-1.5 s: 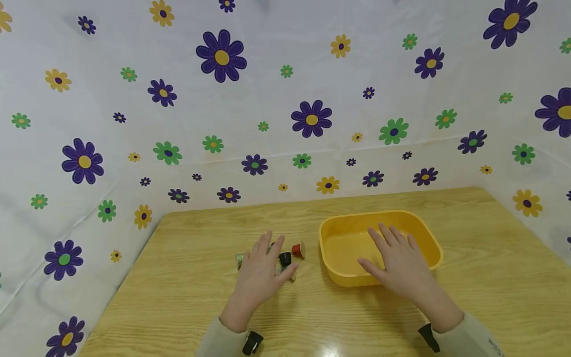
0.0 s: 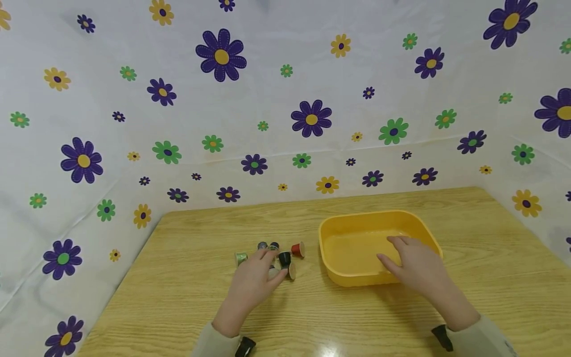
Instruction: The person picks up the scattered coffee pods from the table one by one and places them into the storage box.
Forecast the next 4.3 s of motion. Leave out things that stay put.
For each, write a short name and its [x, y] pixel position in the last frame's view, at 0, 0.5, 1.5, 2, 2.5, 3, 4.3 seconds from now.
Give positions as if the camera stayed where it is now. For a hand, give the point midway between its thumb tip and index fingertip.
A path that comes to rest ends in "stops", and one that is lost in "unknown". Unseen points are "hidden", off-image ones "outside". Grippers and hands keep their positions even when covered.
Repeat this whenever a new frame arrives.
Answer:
left hand: [275, 256] [270, 258] [261, 261] [261, 261] [260, 260] [258, 259] [240, 250]
right hand: [369, 244] [377, 244] [391, 243] [395, 241] unknown

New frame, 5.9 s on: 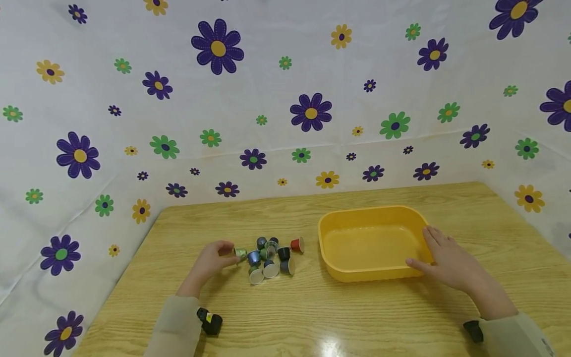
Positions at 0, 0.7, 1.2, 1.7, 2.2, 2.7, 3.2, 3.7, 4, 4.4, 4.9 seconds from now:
light green coffee pod: [240, 253] [241, 254] [241, 254] [239, 252] [235, 245] [240, 242] [248, 241] [256, 241] [262, 241] [269, 241] [283, 238]
left hand: [232, 247] [233, 248] [232, 250] [231, 248] [228, 242] [233, 238] [241, 237] [248, 237] [254, 236] [261, 237] [274, 234]

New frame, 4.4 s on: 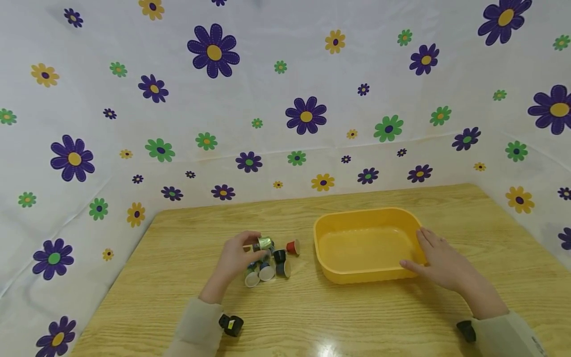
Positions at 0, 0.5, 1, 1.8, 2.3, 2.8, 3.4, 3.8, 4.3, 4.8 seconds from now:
light green coffee pod: [265, 243] [279, 240] [292, 239] [310, 239] [319, 240] [331, 239] [346, 239] [358, 238] [373, 236] [385, 237]
left hand: [257, 239] [270, 236] [283, 236] [300, 235] [308, 235] [319, 236] [333, 235] [345, 234] [358, 232] [369, 234]

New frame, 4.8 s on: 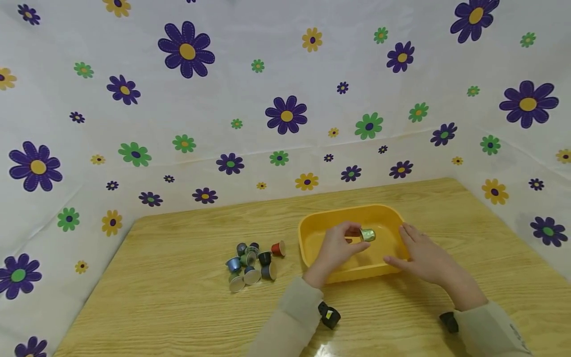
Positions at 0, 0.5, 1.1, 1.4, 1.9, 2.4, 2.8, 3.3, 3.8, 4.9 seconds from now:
light green coffee pod: [368, 235] [379, 238] [388, 241] [391, 242] [391, 243] [387, 249] [383, 254] [378, 260] stops
left hand: [353, 232] [363, 235] [372, 238] [375, 239] [376, 238] [375, 238] [375, 237] [366, 231] [352, 230] [324, 235]

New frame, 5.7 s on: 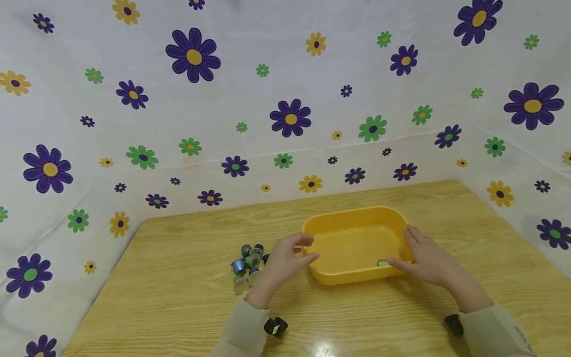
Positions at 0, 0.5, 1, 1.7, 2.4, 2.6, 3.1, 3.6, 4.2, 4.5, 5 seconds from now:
left hand: [307, 242] [284, 248] [260, 254] [242, 259] [239, 266] [238, 267] [236, 275] [233, 282] [234, 282] [234, 281] [237, 267]

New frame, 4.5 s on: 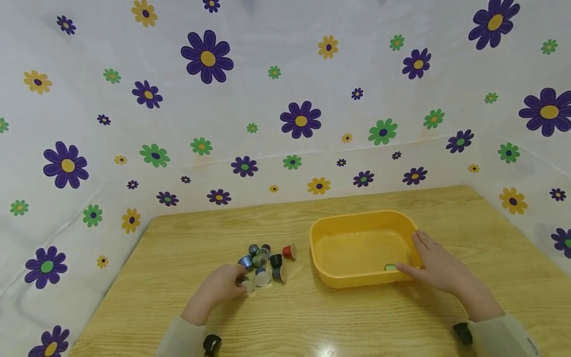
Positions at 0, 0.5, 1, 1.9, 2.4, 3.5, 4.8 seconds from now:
green coffee pod with silver lid: [246, 285] [248, 276] [267, 258] [292, 243] [302, 242] [321, 243] [352, 246]
left hand: [242, 280] [244, 266] [262, 251] [285, 239] [294, 238] [313, 238] [342, 242]

